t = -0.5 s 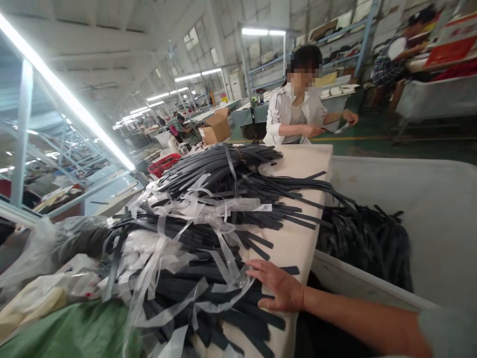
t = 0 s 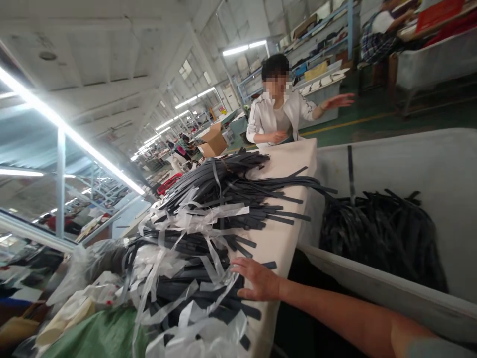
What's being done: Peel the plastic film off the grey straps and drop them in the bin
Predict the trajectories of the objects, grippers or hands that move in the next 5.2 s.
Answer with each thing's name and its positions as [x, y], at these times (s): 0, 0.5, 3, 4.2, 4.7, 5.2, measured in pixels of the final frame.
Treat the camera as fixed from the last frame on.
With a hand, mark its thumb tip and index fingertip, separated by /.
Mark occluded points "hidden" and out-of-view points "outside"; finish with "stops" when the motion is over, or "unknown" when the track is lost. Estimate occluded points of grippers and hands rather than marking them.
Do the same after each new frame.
right hand: [239, 297]/[231, 272] [258, 231]/[258, 208] unknown

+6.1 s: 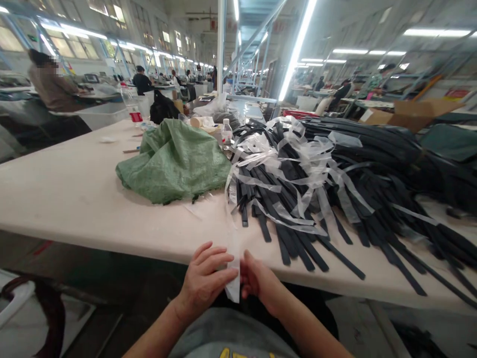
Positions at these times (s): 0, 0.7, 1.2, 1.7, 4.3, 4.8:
translucent plastic film sleeve: [234, 273] [238, 253] [245, 259] [248, 257] [267, 228] [251, 241]
dark grey strap: hidden hidden hidden hidden [289, 259] [315, 297]
right hand: [241, 254]/[227, 269] [230, 254]/[226, 255] [240, 245]/[239, 248] [242, 241]/[240, 247] [286, 276]/[284, 272] [320, 307]/[306, 312]

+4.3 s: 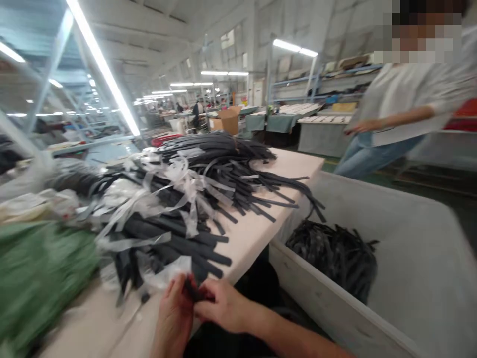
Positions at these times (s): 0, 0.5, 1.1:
translucent plastic film sleeve: [173, 273] [156, 309] [157, 316]
dark grey strap: [194, 292] [226, 302] [185, 329]
left hand: [183, 274]/[181, 277] [161, 320]/[164, 319] [166, 321]/[172, 321]
right hand: [196, 315]/[196, 310] [227, 311]/[229, 323] [184, 335]/[197, 353]

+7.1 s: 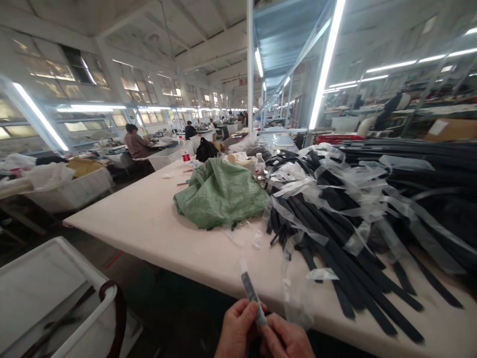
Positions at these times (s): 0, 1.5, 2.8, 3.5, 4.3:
translucent plastic film sleeve: [257, 308] [285, 313] [295, 305] [301, 310] [438, 333]
dark grey strap: [252, 295] [269, 293] [282, 299] [291, 302] [430, 320]
left hand: [253, 298]/[259, 305] [274, 287]/[277, 285] [282, 300]/[286, 306] [290, 296]/[290, 291] [429, 294]/[439, 306]

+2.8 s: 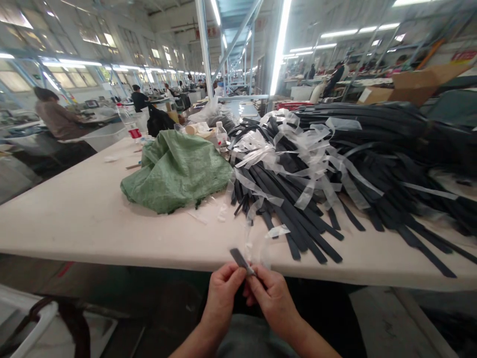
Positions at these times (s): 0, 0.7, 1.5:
translucent plastic film sleeve: [253, 265] [259, 267] [357, 262]
dark grey strap: [242, 263] [250, 263] [353, 254]
left hand: [242, 264]/[247, 267] [249, 259]/[250, 253] [355, 234]/[361, 241]
right hand: [245, 274]/[244, 287] [254, 273]/[252, 288] [340, 267]/[339, 283]

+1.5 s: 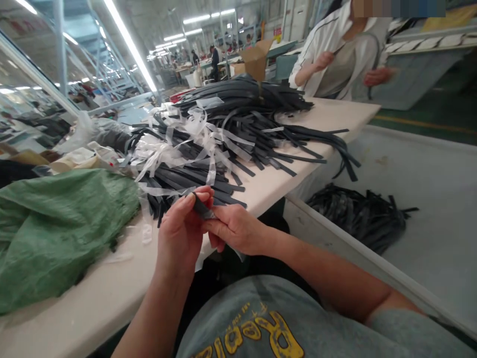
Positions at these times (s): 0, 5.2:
translucent plastic film sleeve: [209, 214] [186, 190]
dark grey strap: [204, 210] [228, 221]
left hand: [193, 197]/[203, 198] [213, 203]/[220, 204]

